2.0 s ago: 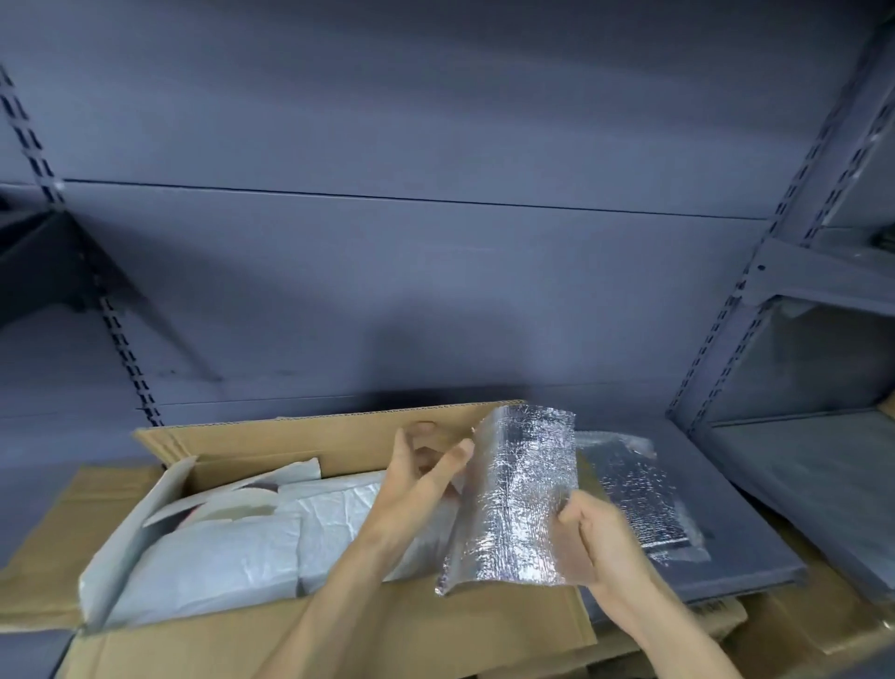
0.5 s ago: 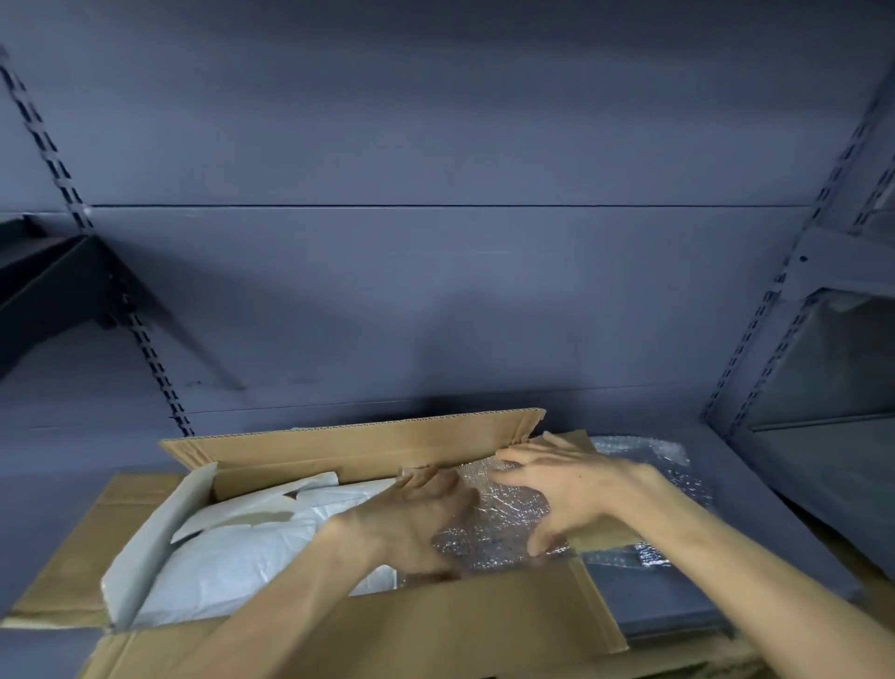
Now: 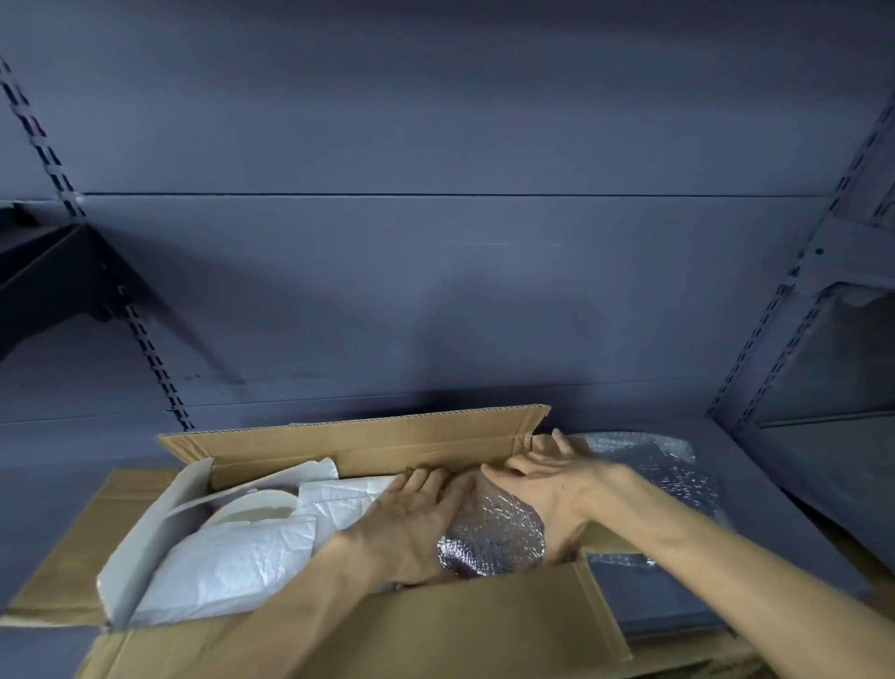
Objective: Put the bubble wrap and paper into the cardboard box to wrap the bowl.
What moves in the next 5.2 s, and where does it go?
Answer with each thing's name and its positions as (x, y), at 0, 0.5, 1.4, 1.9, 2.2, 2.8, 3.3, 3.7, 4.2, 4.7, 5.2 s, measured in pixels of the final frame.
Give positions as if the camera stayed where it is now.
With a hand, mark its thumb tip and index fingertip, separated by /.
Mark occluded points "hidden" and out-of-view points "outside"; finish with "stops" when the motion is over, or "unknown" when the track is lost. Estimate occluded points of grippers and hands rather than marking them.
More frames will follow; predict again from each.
silver foil foam sheet: (492, 525) (482, 529) (488, 515) (495, 512) (492, 514) (495, 521) (516, 505) stops
silver foil foam sheet: (668, 483) (668, 483) (661, 498) (661, 508) (653, 489) (648, 396) (390, 492) (352, 508) (354, 506) (356, 516) (363, 532)
left hand: (469, 570)/(471, 466) (463, 567)/(470, 464) (489, 518)/(485, 479) (548, 525)/(532, 461) (551, 520)/(531, 467) (527, 471)/(521, 452) (348, 465)/(337, 449) (326, 503)/(305, 448) (330, 496)/(295, 517) (344, 538)/(336, 466) (346, 586)/(361, 481)

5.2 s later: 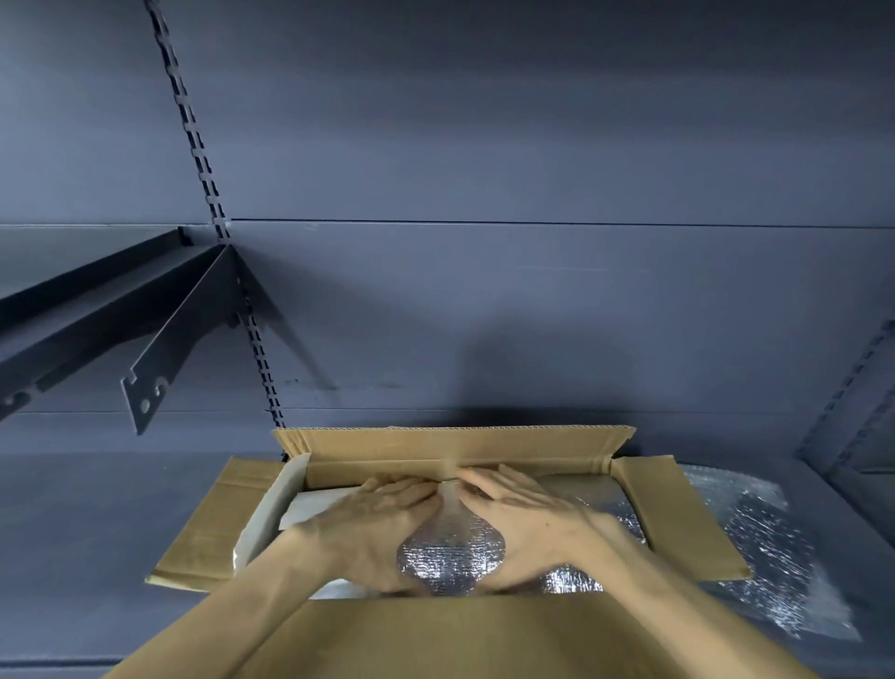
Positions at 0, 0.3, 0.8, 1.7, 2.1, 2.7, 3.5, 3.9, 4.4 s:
silver foil foam sheet: (587, 525) (587, 525) (587, 525) (561, 538) (558, 543) (561, 536) stops
silver foil foam sheet: (450, 539) (453, 542) (452, 526) (443, 538) (444, 541) (437, 538) stops
silver foil foam sheet: (769, 560) (769, 560) (769, 560) (769, 560) (769, 560) (769, 560) (793, 558) (829, 545) (577, 413)
left hand: (436, 589)/(445, 490) (439, 591)/(447, 484) (474, 542)/(479, 464) (467, 569)/(475, 488) (465, 590)/(466, 476) (473, 545)/(458, 457) (744, 557)/(728, 535) (766, 551)/(776, 513) (412, 491)/(409, 464)
right hand: (468, 587)/(453, 476) (472, 594)/(453, 469) (545, 569)/(518, 457) (594, 568)/(555, 483) (598, 593)/(539, 481) (577, 566)/(537, 463) (764, 612)/(775, 561) (831, 569)/(822, 573) (557, 488)/(556, 476)

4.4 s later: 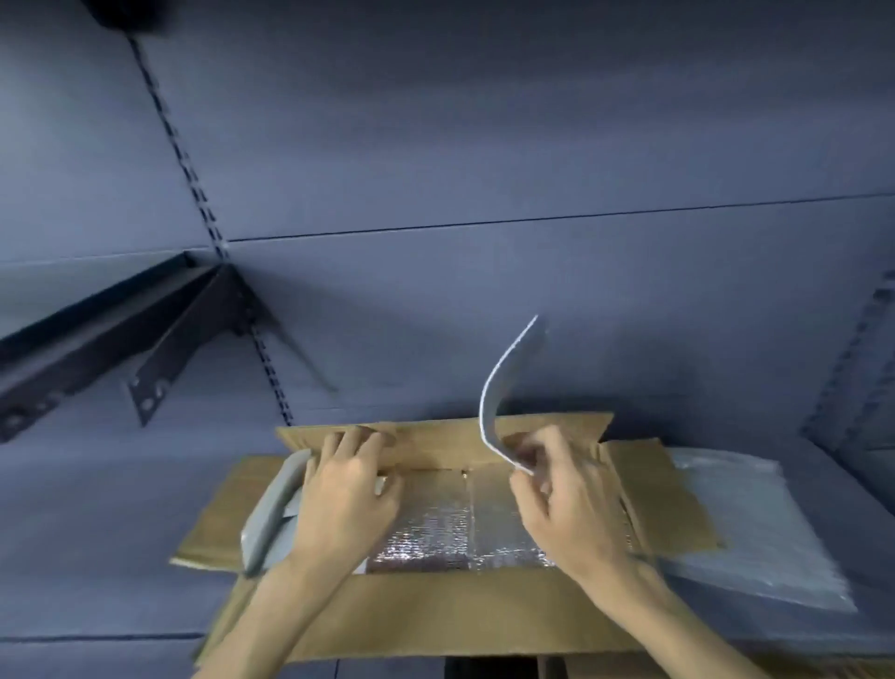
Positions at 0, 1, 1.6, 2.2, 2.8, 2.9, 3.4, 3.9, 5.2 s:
silver foil foam sheet: (424, 521) (424, 521) (424, 521) (424, 521) (424, 521) (424, 521) (407, 525) stops
silver foil foam sheet: (510, 392) (299, 480) (302, 512) (310, 530) (308, 533) (305, 533) (324, 530) (328, 528) (321, 530)
left hand: (395, 478)/(392, 453) (266, 532)/(270, 495) (283, 544)/(279, 538) (311, 569)/(324, 478) (296, 552)/(334, 469) (334, 539)/(350, 457) (334, 573)/(353, 467) (338, 575)/(355, 463) (336, 552)/(350, 460)
right hand: (520, 467)/(520, 456) (322, 533)/(317, 529) (302, 522)/(307, 476) (324, 575)/(328, 472) (340, 479)/(336, 432) (377, 485)/(371, 437) (413, 572)/(397, 469) (400, 572)/(383, 452) (433, 566)/(390, 458)

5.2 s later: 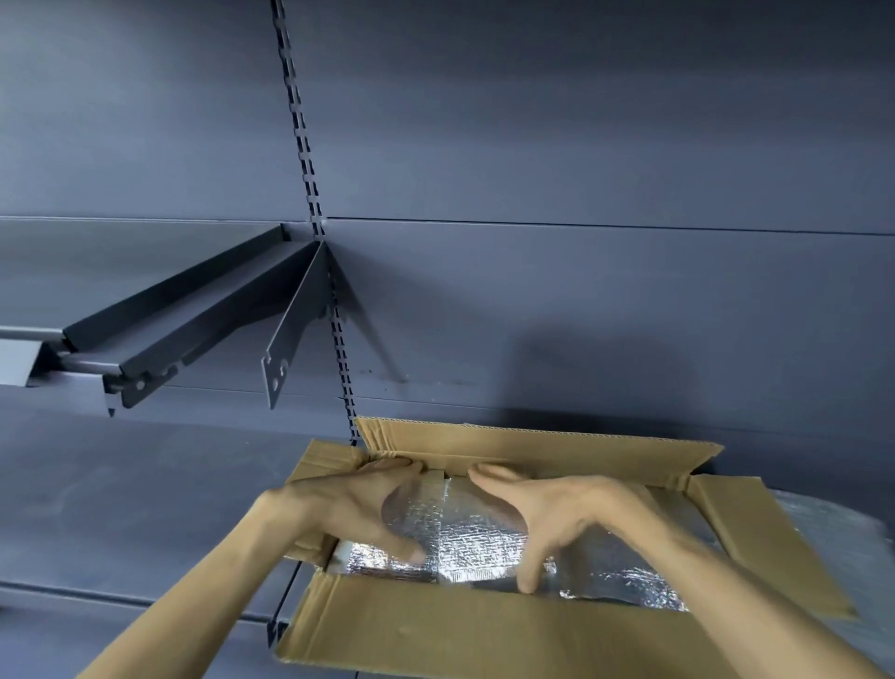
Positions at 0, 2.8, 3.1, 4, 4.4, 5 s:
silver foil foam sheet: (629, 560) hidden (665, 547) stops
silver foil foam sheet: (492, 535) (512, 540) (512, 539) (544, 556) stops
silver foil foam sheet: (399, 529) (399, 504) (404, 517) stops
clear bubble wrap sheet: (839, 553) (839, 553) (839, 553) (858, 580) (867, 573) (623, 455)
left hand: (423, 557)/(428, 458) (496, 577)/(512, 500) (490, 522)/(505, 482) (854, 542)/(836, 522) (817, 519)/(797, 505) (520, 390)/(534, 418)

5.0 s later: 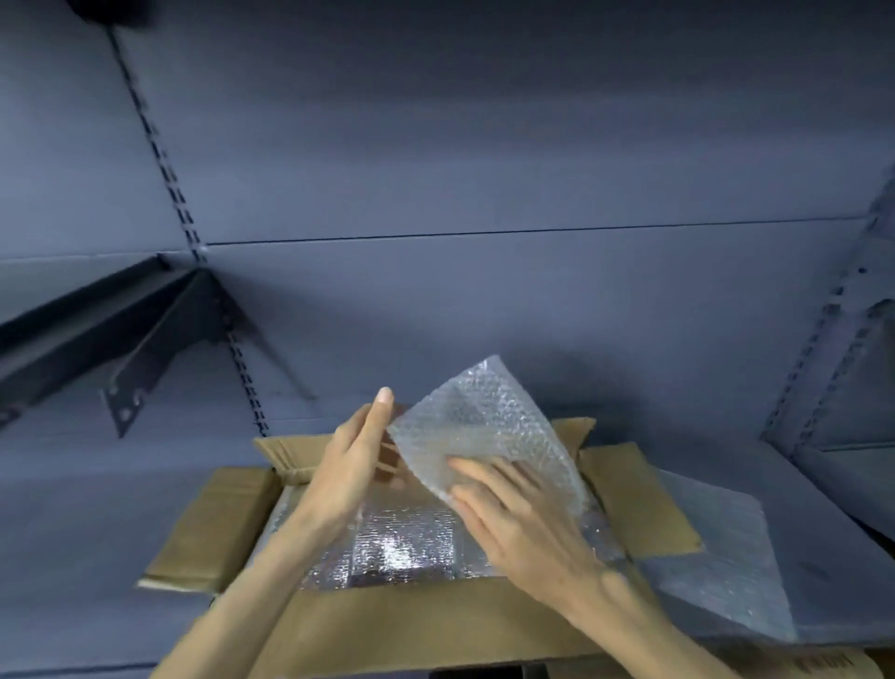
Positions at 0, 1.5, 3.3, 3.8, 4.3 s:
silver foil foam sheet: (587, 539) (587, 539) (587, 539) (587, 539) (529, 526)
clear bubble wrap sheet: (482, 437) (348, 529) (351, 545) (341, 544) (313, 537)
left hand: (390, 391)/(416, 415) (310, 584)/(329, 481) (297, 596)/(351, 496) (320, 509)/(352, 481) (564, 521)/(559, 490)
right hand: (457, 498)/(458, 495) (386, 580)/(373, 480) (378, 595)/(367, 480) (364, 499)/(374, 456) (590, 472)/(561, 474)

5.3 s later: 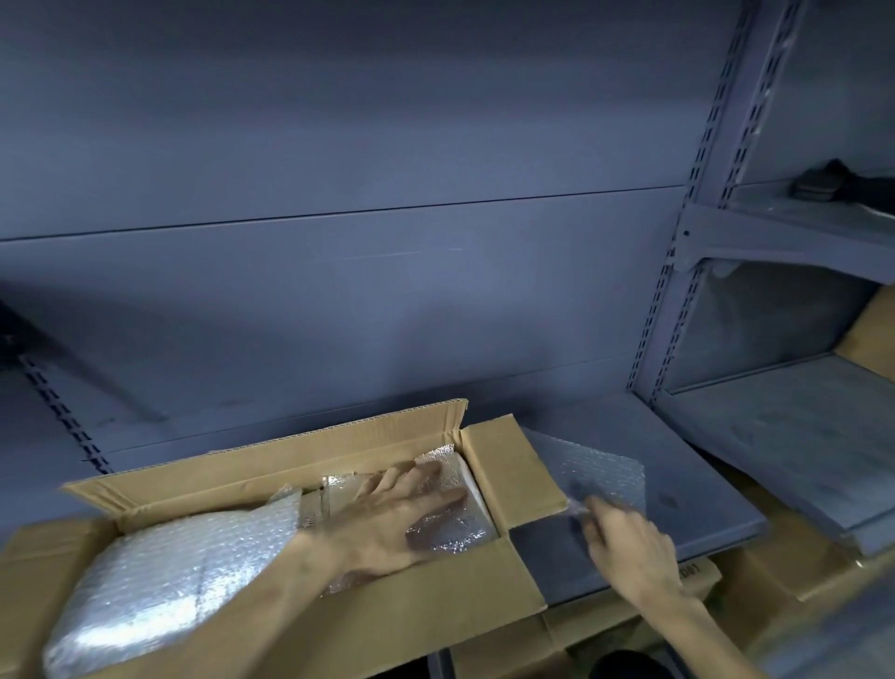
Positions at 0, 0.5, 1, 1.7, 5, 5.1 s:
silver foil foam sheet: (420, 515) (413, 530) (384, 565) hidden hidden hidden
clear bubble wrap sheet: (590, 479) (457, 391) (401, 470) (379, 500) (396, 524) (396, 525)
left hand: (449, 553)/(463, 486) (457, 552)/(473, 481) (337, 529)/(358, 502) (388, 543)/(388, 473) (303, 606)/(322, 487) (306, 603)/(315, 489)
right hand: (584, 513)/(583, 509) (501, 468)/(479, 448) (456, 523)/(422, 513) (406, 511)/(406, 518) (478, 529)/(403, 462) (477, 525)/(401, 462)

